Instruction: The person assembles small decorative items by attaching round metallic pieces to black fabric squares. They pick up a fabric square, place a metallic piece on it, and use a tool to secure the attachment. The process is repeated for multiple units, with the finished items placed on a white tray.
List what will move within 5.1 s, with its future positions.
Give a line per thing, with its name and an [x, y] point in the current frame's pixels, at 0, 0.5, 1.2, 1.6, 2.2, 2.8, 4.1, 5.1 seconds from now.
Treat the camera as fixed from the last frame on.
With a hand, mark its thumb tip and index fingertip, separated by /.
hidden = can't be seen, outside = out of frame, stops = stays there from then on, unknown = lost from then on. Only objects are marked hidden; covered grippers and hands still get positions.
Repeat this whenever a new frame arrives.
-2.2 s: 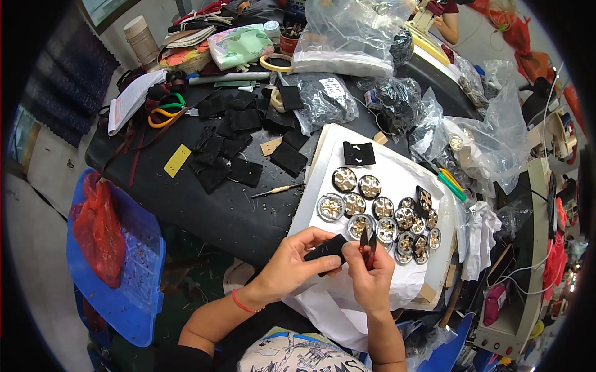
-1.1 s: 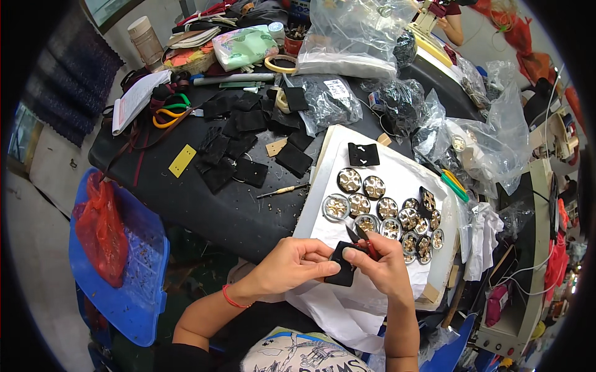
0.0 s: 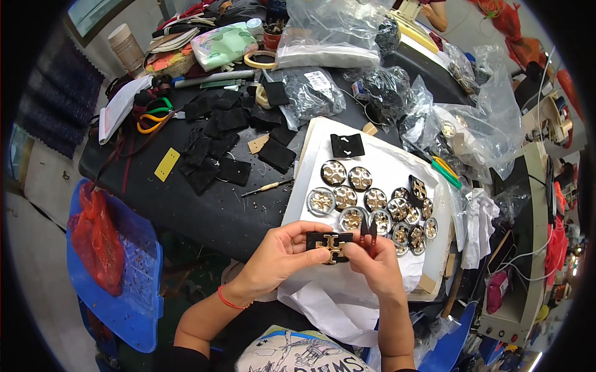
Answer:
red-handled thread snips: [368, 234] [363, 239] [355, 247] [356, 229] [351, 253] [340, 261] [347, 252] [354, 259]
black fabric square with emblem: [329, 247] [398, 165] [392, 167] stops
round metal emblem: [360, 179] [360, 179] [332, 220] [322, 233] [314, 255] [315, 256] [310, 244] [330, 254]
left hand: [321, 249]/[328, 228] [323, 210]/[325, 189] [324, 217]/[342, 213] [328, 229]/[332, 236] [320, 228]/[324, 257] [325, 234]/[311, 260] [303, 216]/[317, 256] [296, 167]/[290, 166]
right hand: [349, 246]/[346, 235] [404, 166]/[409, 170] [343, 237]/[346, 222] [345, 236]/[358, 213] [338, 253]/[348, 231] [333, 274]/[340, 251] [337, 257]/[348, 236] [318, 265]/[331, 253]

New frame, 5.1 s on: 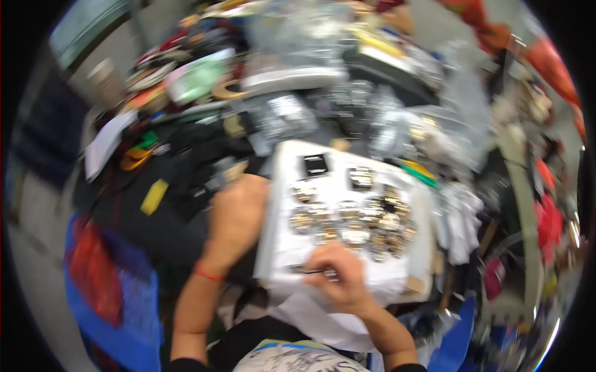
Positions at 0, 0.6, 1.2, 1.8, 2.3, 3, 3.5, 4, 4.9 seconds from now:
red-handled thread snips: [328, 272] [322, 254] [328, 241] [349, 259] [339, 265] [329, 265] [348, 250] [345, 245] [323, 268]
black fabric square: hidden [264, 200] [305, 238] [312, 235] [309, 258] [310, 252] [305, 260] [306, 257] [304, 277]
round metal emblem: [305, 270] [300, 259] [307, 253] [313, 251] [311, 267] [307, 262] [316, 265] [313, 258] hidden
left hand: [264, 192]/[259, 192] [252, 206]/[254, 197] [291, 252]/[300, 239] [292, 247]/[299, 233] [298, 254]/[314, 247] [300, 259]/[308, 249] [307, 271]/[309, 247] [295, 256]/[304, 246] [300, 274]/[297, 260]
right hand: [294, 281]/[304, 269] [301, 265]/[307, 253] [309, 253]/[313, 235] [319, 259]/[329, 246] [319, 268]/[325, 251] [313, 268]/[317, 254] [321, 265]/[326, 254] [328, 261]/[328, 252] [316, 271]/[315, 262]

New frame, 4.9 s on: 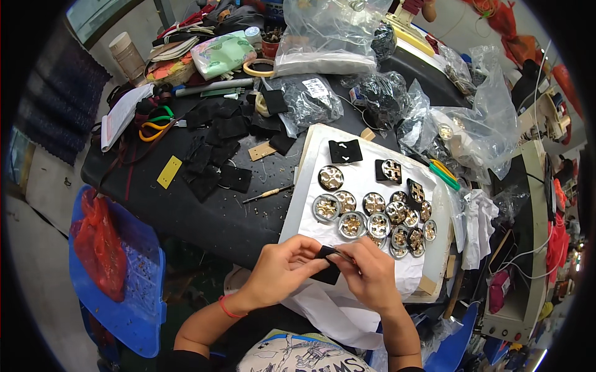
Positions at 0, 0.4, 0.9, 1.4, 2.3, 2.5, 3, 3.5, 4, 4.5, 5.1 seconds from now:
red-handled thread snips: [346, 259] [355, 250] [349, 240] [374, 214] [353, 226] [346, 227] [347, 254] [356, 256] [342, 266] [351, 263] [372, 264]
black fabric square: [327, 266] [328, 254] [324, 248] [343, 220] [372, 171] stops
round metal emblem: [326, 207] [326, 207] [326, 207] [326, 207] [322, 230] [319, 234] [321, 247] [324, 248] [325, 248] [328, 254] [337, 244]
left hand: [321, 261]/[320, 247] [323, 260]/[322, 232] [323, 263]/[323, 233] [345, 227]/[340, 200] [318, 225]/[324, 242] [317, 229]/[323, 250] [323, 239]/[314, 263] [324, 242]/[322, 263] [325, 249]/[318, 260] [327, 249]/[324, 266] [330, 248]/[332, 236]
right hand: [338, 260]/[340, 251] [335, 245]/[342, 243] [327, 253]/[330, 246] [364, 216]/[364, 228] [346, 234]/[355, 218] [342, 236]/[354, 218] [343, 261]/[353, 242] [340, 263]/[348, 242] [346, 270]/[342, 238] [349, 269]/[343, 243] [344, 257]/[350, 250]

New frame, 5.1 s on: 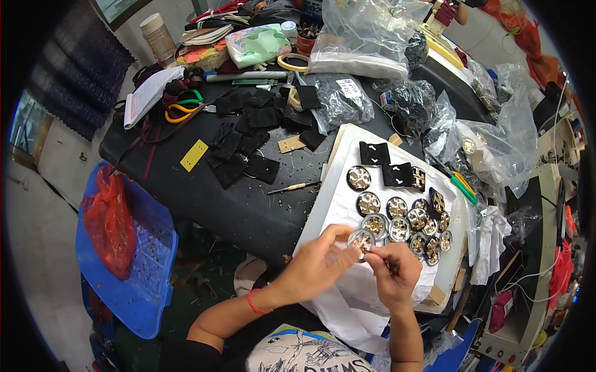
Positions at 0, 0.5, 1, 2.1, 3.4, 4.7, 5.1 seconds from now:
red-handled thread snips: [391, 267] [368, 234] [365, 252] [367, 264] [391, 244] [380, 261] [375, 266]
black fabric square: [263, 168] [263, 168] [263, 168] [263, 168] [361, 231] [348, 249] [352, 251]
round metal emblem: [360, 244] [338, 242] [334, 252] [336, 258] [355, 244] [349, 261] [348, 262]
left hand: [354, 246]/[355, 236] [322, 220]/[349, 241] [325, 222]/[347, 255] [320, 197]/[309, 211] [345, 241]/[357, 224] [341, 250]/[353, 239] [339, 252]/[351, 242]
right hand: [364, 257]/[372, 251] [366, 240]/[378, 223] [356, 257]/[371, 236] [334, 267]/[345, 257] [366, 243]/[367, 235] [355, 265]/[366, 249] [353, 264]/[364, 252]

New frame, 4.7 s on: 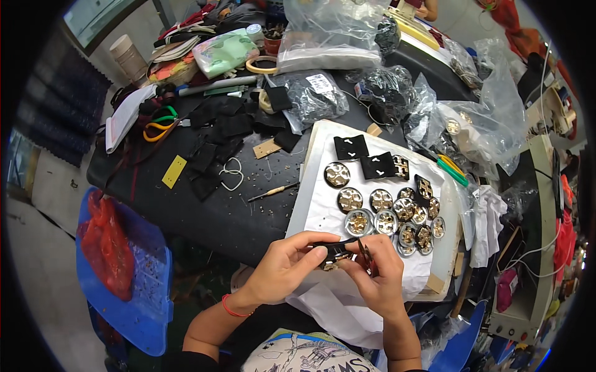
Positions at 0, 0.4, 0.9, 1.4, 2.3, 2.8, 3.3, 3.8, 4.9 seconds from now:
red-handled thread snips: [367, 258] [363, 262] [375, 256] [368, 255] [361, 248] [338, 273] [356, 256] [358, 264] [359, 253]
black fabric square: [333, 248] [338, 250] [337, 251] [332, 262] [326, 255] [325, 232] [324, 251] [333, 269] [327, 258]
left hand: [324, 251]/[336, 238] [323, 253]/[335, 241] [328, 267]/[337, 240] [329, 275]/[338, 252] [328, 276]/[324, 240] [317, 249]/[324, 227] [328, 265]/[328, 233] [328, 268]/[337, 258] [338, 267]/[335, 248]
right hand: [342, 263]/[351, 247] [340, 263]/[349, 250] [342, 265]/[344, 255] [342, 262]/[346, 250] [338, 261]/[340, 260] [334, 267]/[337, 253] [337, 245]/[336, 231] [342, 254]/[342, 246] [338, 249]/[343, 247]

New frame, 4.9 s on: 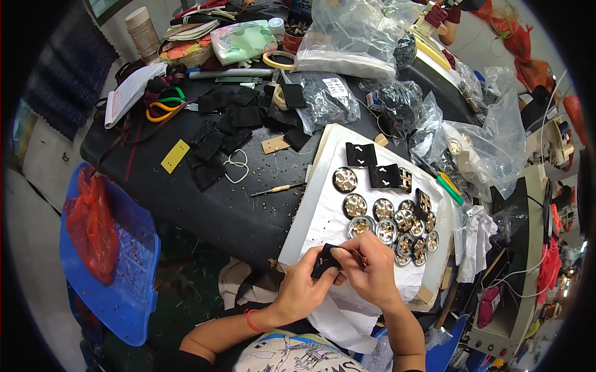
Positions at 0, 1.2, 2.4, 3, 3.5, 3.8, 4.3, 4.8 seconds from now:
red-handled thread snips: [359, 259] [387, 258] hidden [370, 209] [382, 210] [375, 227] [377, 252] [353, 248]
black fabric square: [327, 261] [340, 257] [385, 170] stops
round metal emblem: hidden [342, 256] [385, 170] stops
round metal emblem: [345, 180] [345, 180] [349, 180] [350, 192] [361, 202] [355, 220] [328, 247] [328, 252]
left hand: [336, 271]/[334, 252] [335, 269]/[343, 237] [344, 201]/[351, 182] [337, 197]/[345, 182] [328, 226]/[338, 196] [284, 238]/[285, 216] [327, 231]/[336, 254] [325, 229]/[333, 254]
right hand: [339, 253]/[345, 251] [352, 269]/[358, 241] [383, 186]/[395, 163] [356, 212]/[367, 189] [363, 211]/[362, 208] [358, 226]/[355, 230] [351, 261]/[372, 233] [346, 256]/[359, 235]

